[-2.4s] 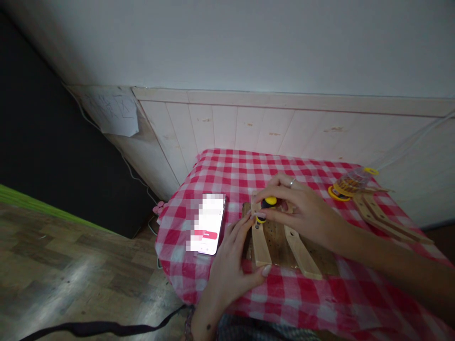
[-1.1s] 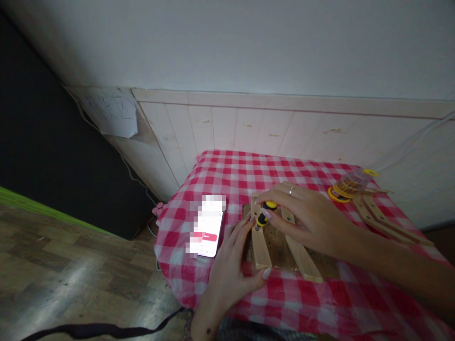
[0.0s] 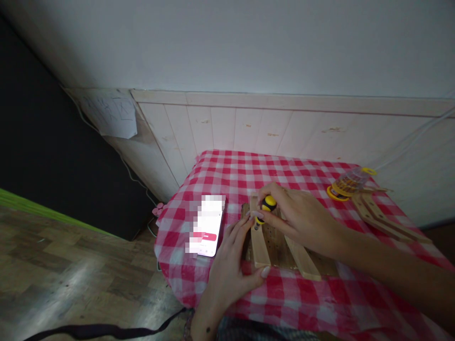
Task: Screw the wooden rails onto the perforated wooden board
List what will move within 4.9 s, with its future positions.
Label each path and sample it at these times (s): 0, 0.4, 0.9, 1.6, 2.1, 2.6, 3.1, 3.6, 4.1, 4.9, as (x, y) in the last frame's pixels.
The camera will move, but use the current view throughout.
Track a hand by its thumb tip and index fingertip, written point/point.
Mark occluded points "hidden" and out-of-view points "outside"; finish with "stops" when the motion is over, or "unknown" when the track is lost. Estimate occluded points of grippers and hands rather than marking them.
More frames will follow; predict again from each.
yellow and black screwdriver: (264, 210) (263, 217) (265, 211) (265, 219) (272, 222) (271, 234) (272, 242) (268, 233) (272, 244) (272, 225)
right hand: (255, 207)/(257, 204) (264, 206)/(249, 202) (257, 206)/(255, 202) (274, 218)/(253, 219) (282, 221)/(261, 216) (305, 248)/(277, 244) (306, 265)/(275, 252) (289, 242)/(268, 242) (307, 274)/(271, 258) (290, 222)/(275, 225)

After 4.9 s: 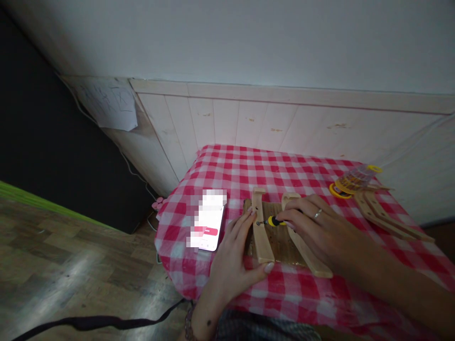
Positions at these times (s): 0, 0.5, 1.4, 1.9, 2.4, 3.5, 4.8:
yellow and black screwdriver: (275, 221) (271, 206) (271, 210) (273, 209) (275, 213) (267, 217) (270, 205)
right hand: (295, 218)/(278, 221) (269, 203)/(263, 206) (268, 203)/(266, 207) (280, 207)/(261, 203) (276, 215)/(262, 208) (271, 211)/(262, 217) (273, 206)/(261, 205)

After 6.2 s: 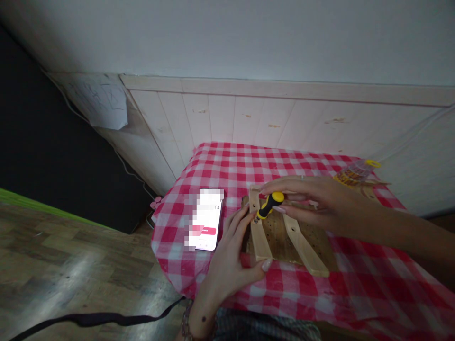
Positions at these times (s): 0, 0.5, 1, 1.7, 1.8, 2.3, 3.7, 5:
yellow and black screwdriver: (269, 204) (271, 202) (328, 188) (318, 199) (321, 201) (320, 197) (317, 197) (313, 197)
left hand: (271, 258)/(258, 211) (270, 258)/(259, 212) (271, 260)/(259, 213) (329, 272)/(320, 249) (323, 268)/(316, 250) (314, 259)/(311, 249) (320, 256)/(312, 247) (318, 259)/(309, 248)
right hand: (277, 205)/(257, 197) (281, 202)/(262, 198) (338, 187)/(330, 182) (329, 202)/(311, 195) (333, 205)/(310, 196) (334, 202)/(308, 193) (332, 201)/(307, 193) (314, 194)/(302, 193)

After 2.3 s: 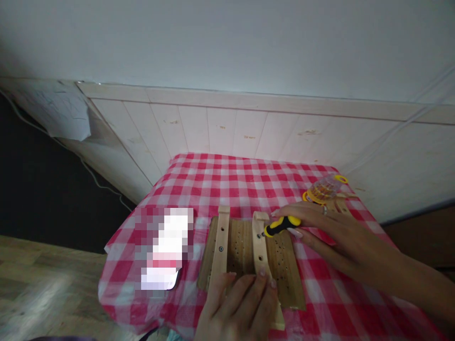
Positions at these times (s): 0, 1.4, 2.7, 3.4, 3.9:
yellow and black screwdriver: (281, 224) (279, 223) (274, 225) stops
left hand: (271, 304)/(274, 284) (274, 305)/(274, 283) (274, 305)/(272, 282) (286, 305)/(267, 264) (278, 297)/(268, 261)
right hand: (295, 231)/(270, 219) (293, 229)/(270, 218) (273, 223)/(266, 218) (282, 223)/(269, 215) (282, 222)/(267, 215)

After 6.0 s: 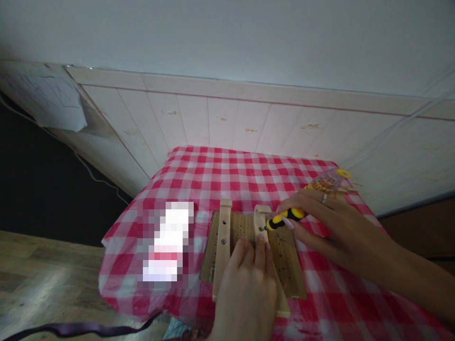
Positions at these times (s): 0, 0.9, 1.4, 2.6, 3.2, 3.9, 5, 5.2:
yellow and black screwdriver: hidden (285, 219) (286, 221) (277, 220) (277, 219) (279, 221) (275, 217) (274, 215)

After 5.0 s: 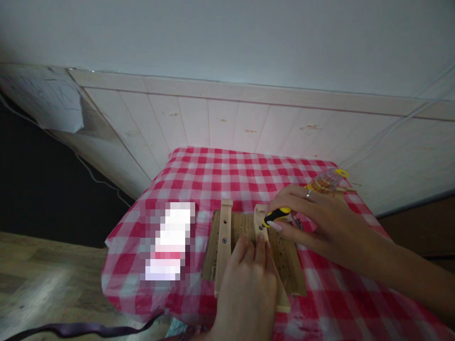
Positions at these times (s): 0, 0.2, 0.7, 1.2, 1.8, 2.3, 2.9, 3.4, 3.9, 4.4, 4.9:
right hand: (275, 217)/(266, 214) (272, 210)/(263, 205) (285, 220)/(271, 217) (286, 221)/(275, 221) (279, 213)/(262, 213) (283, 216)/(269, 209) (285, 213)/(269, 211) (275, 212)/(259, 205) (282, 213)/(270, 210) (281, 212)/(282, 216) (288, 215)/(272, 212)

